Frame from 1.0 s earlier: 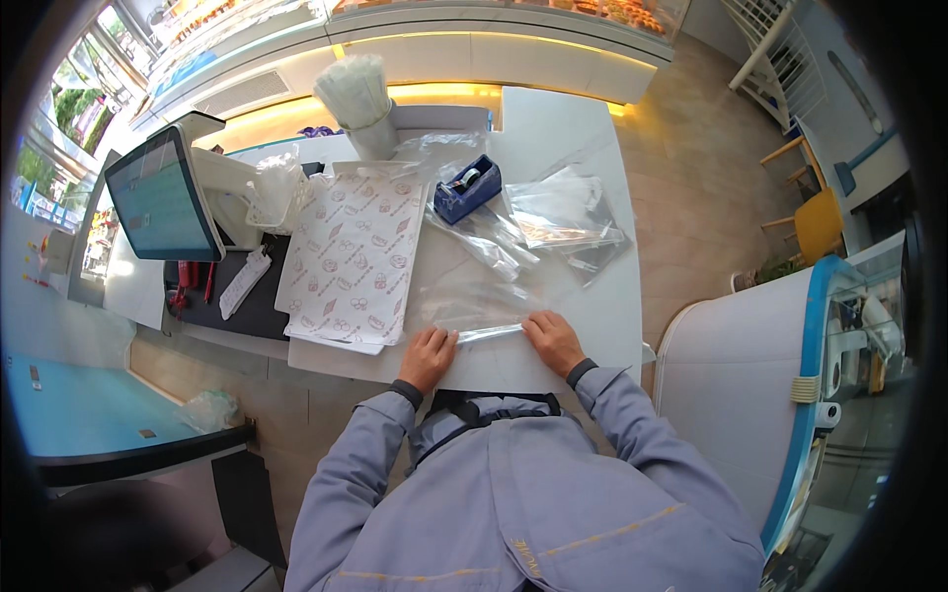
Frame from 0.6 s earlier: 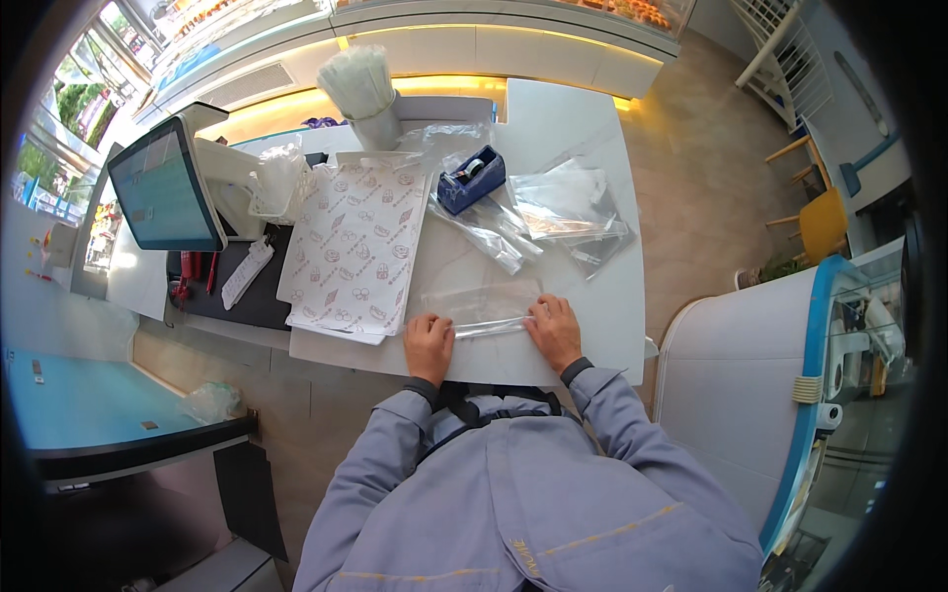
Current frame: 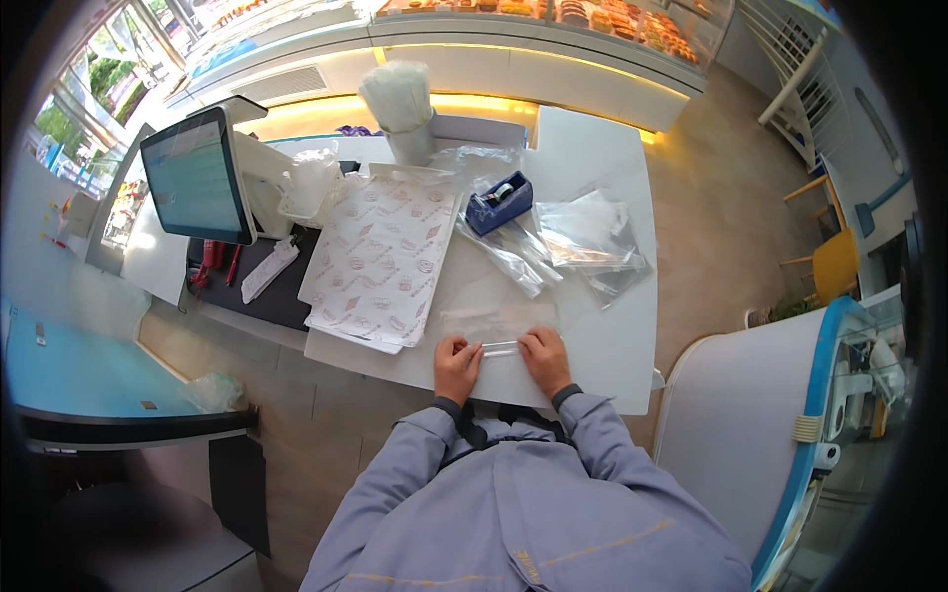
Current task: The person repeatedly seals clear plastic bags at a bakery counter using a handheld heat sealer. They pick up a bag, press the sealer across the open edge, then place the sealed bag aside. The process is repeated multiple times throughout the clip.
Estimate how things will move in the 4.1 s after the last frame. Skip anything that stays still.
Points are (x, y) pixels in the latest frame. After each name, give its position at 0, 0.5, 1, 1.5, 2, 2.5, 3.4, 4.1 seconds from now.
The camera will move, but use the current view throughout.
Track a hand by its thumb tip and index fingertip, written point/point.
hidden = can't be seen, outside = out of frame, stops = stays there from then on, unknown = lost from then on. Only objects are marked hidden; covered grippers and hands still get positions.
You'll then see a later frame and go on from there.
left hand: (480, 352)/(479, 346) (470, 358)/(468, 350) (465, 347)/(460, 343) (478, 353)/(477, 348) (470, 357)/(469, 349) (463, 336)/(461, 328) (468, 342)/(469, 335) (468, 332)/(468, 323)
right hand: (520, 346)/(522, 341) (544, 348)/(540, 338) (539, 341)/(542, 334) (510, 351)/(506, 343) (535, 351)/(534, 340) (536, 328)/(539, 324) (520, 341)/(525, 329) (524, 333)/(529, 329)

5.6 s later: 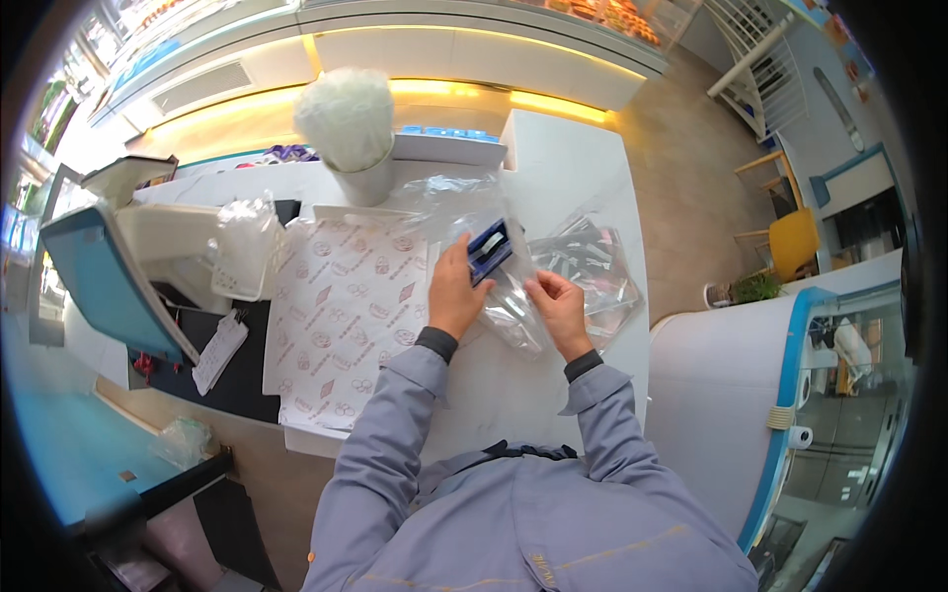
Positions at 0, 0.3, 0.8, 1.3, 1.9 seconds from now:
clear plastic bag: (521, 258) (495, 274) (485, 275) (485, 287) (489, 291)
blue tape dispenser: (487, 250) (491, 245) (466, 232) (471, 261) (484, 268)
left hand: (491, 282)/(468, 235) (483, 276)/(462, 245) (464, 267)/(432, 243) (469, 304)/(433, 283) (480, 298)/(462, 276)
right hand: (527, 282)/(527, 273) (502, 285)/(507, 279) (495, 286)/(501, 285) stops

